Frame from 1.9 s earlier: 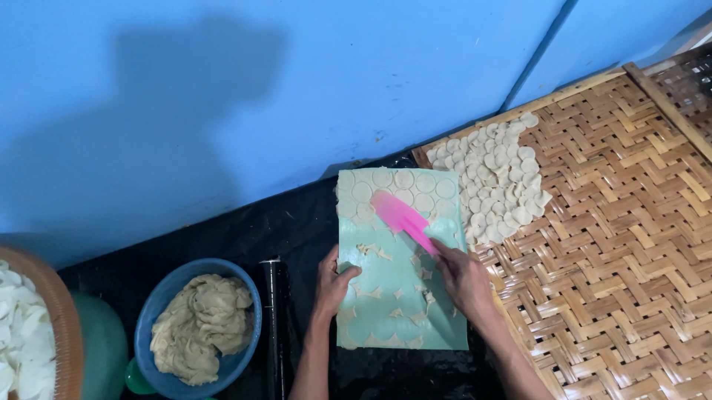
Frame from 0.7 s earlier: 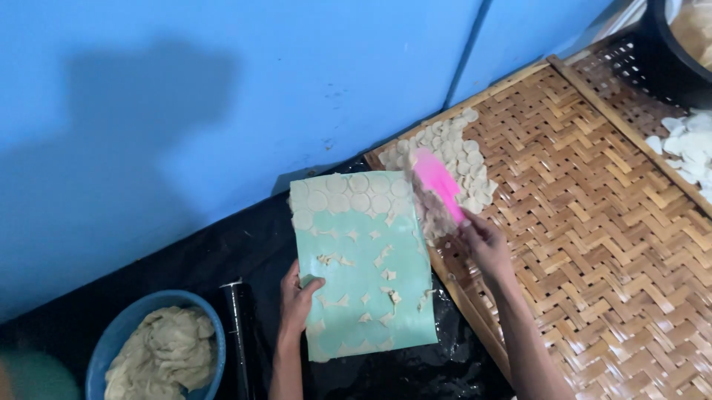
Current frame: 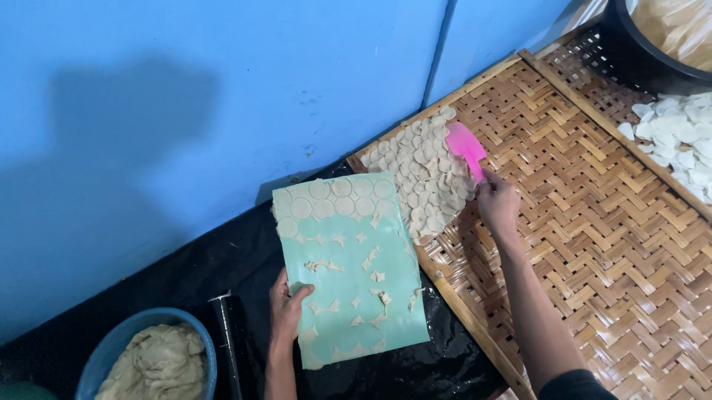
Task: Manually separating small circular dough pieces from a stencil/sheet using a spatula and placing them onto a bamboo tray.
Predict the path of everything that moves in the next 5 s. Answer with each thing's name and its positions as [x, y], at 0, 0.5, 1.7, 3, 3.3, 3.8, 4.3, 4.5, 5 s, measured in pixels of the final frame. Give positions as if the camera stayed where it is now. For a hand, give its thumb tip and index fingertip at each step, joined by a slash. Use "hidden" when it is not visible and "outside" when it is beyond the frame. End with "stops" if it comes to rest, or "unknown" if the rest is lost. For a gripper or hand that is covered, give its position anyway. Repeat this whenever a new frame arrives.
pink spatula: [467, 149] [428, 158] [326, 227] [477, 139] [468, 136] [477, 135] [384, 205] [348, 221] [338, 223]
small round dough piece: [300, 208] [300, 208] [301, 214] [462, 117] [450, 113] hidden hidden hidden hidden
right hand: [485, 181]/[484, 169] [454, 204]/[454, 183] [368, 260]/[359, 239] [490, 180]/[491, 166] [485, 172]/[483, 162] [494, 171]/[494, 155] [419, 249]/[415, 228] [385, 264]/[378, 240] [372, 262]/[364, 238]

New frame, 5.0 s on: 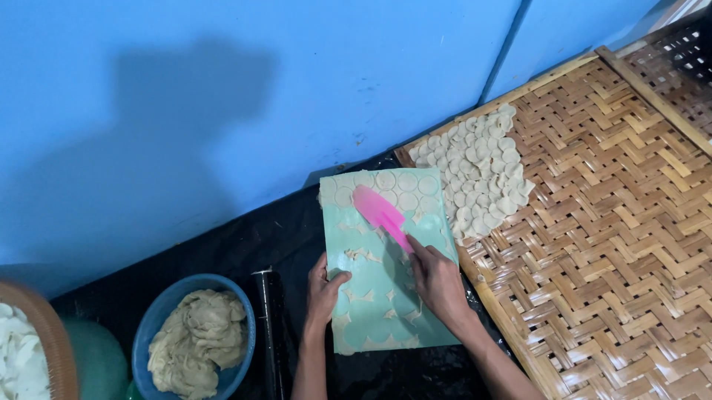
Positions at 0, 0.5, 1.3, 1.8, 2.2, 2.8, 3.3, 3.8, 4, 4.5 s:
pink spatula: [384, 216] [378, 213] [424, 204] [535, 155] [531, 155] [497, 164] [379, 203] [366, 199] [362, 198] [357, 203]
small round dough piece: [345, 197] [352, 195] [397, 176] [519, 131] [513, 131] hidden hidden hidden hidden hidden
right hand: [414, 260]/[409, 234] [409, 259]/[405, 235] [454, 251]/[444, 235] [544, 202]/[545, 189] [544, 195]/[543, 185] [519, 216]/[519, 200] [412, 247]/[409, 225] [397, 243]/[393, 219] [394, 239]/[390, 217] [390, 242]/[384, 227]

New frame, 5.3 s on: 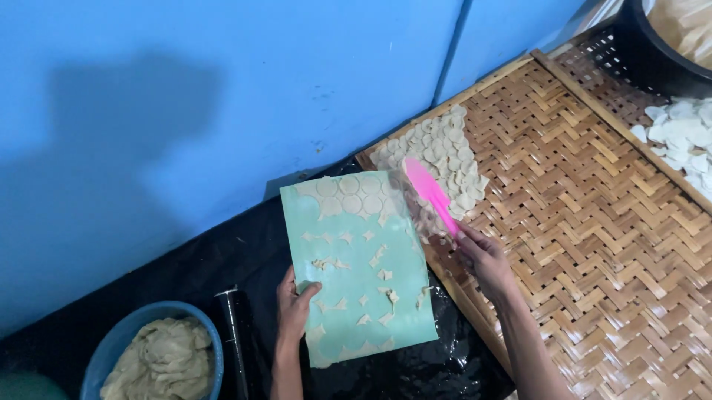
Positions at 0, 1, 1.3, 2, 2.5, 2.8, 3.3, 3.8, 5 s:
pink spatula: [429, 191] [363, 258] [371, 247] [344, 223] [339, 220] [339, 214] [316, 256] [349, 270] [356, 222]
left hand: [319, 282]/[316, 261] [320, 263]/[303, 261] [319, 263]/[303, 262] [319, 273]/[294, 250] [318, 274]/[294, 251] [319, 275]/[295, 252] [321, 274]/[293, 251] [313, 274]/[286, 250] [307, 279]/[289, 253]
right hand: [461, 238]/[453, 224] [403, 292]/[397, 276] [409, 284]/[404, 264] [382, 264]/[376, 242] [377, 262]/[370, 239] [372, 255]/[366, 233] [369, 285]/[351, 262] [398, 303]/[385, 281] [388, 263]/[382, 242]

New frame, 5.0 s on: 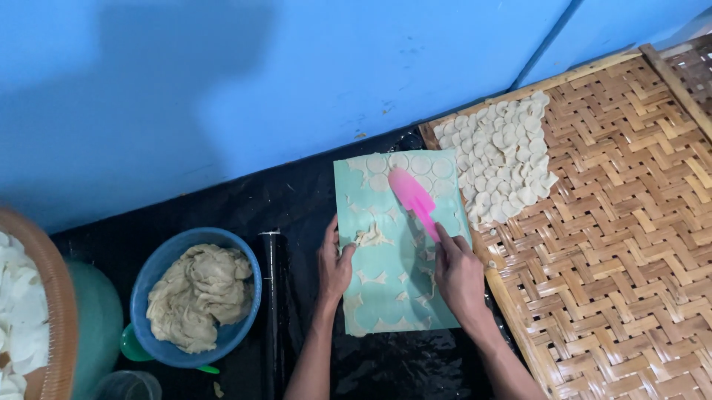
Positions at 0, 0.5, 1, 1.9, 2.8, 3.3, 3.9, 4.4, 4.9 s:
pink spatula: [415, 199] [409, 203] [471, 194] [572, 143] [446, 204] [442, 200] [430, 203] [446, 214] [546, 180]
small round dough piece: [378, 182] [383, 182] [457, 171] [561, 124] hidden hidden hidden hidden hidden
small round dough piece: [402, 180] [402, 180] [402, 180] [402, 180] [402, 180] [402, 180] [404, 181] [414, 192] [528, 152]
right hand: [439, 247]/[438, 224] [435, 245]/[432, 227] [492, 248]/[488, 231] [574, 188]/[582, 168] [469, 252]/[472, 230] [466, 248]/[464, 225] [460, 251]/[459, 228] [482, 262]/[473, 246] [563, 233]/[561, 221]

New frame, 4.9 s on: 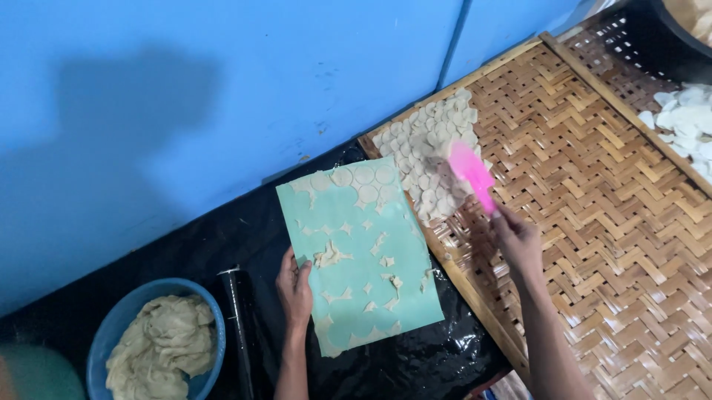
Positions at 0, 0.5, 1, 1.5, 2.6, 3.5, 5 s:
pink spatula: [473, 172] [504, 143] [442, 170] [406, 207] [394, 215] [388, 258] [499, 156]
small round dough piece: [451, 150] [486, 126] hidden hidden hidden hidden hidden
small round dough piece: [368, 193] [368, 193] [368, 193] [368, 193] [366, 197] [350, 248] [480, 135]
left hand: [307, 262]/[299, 244] [308, 261]/[300, 242] [306, 263]/[298, 244] [306, 264]/[298, 245] [306, 264]/[298, 245] [304, 264]/[294, 244] [335, 263]/[292, 239]
right hand: [496, 217]/[494, 206] [518, 179]/[522, 170] [470, 217]/[468, 197] [434, 248]/[433, 229] [436, 259]/[425, 244] [440, 284]/[426, 275] [516, 195]/[514, 183]

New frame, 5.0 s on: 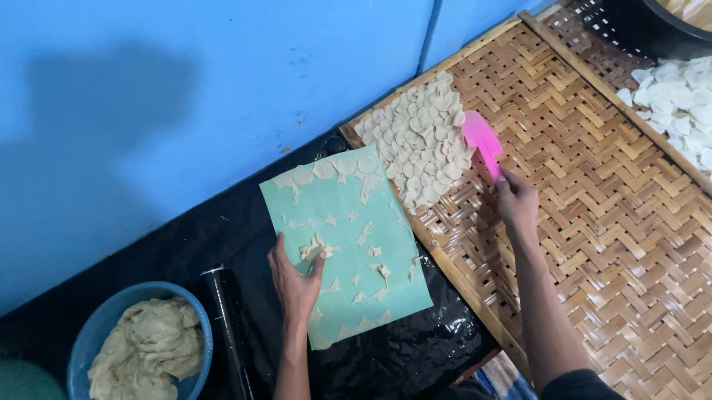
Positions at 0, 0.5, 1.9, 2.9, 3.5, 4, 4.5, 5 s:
pink spatula: [484, 141] [490, 135] [397, 212] [360, 224] [405, 205] [370, 248] [409, 209] [397, 204]
left hand: [324, 256]/[279, 235] [319, 256]/[292, 238] [281, 256]/[272, 243] [282, 258]/[280, 247] stops
right hand: [502, 179]/[500, 167] [500, 195]/[506, 164] [428, 261]/[423, 240] [408, 261]/[392, 236] [436, 247]/[431, 223] [421, 293]/[405, 267] [439, 256]/[436, 232] [429, 245]/[424, 226]

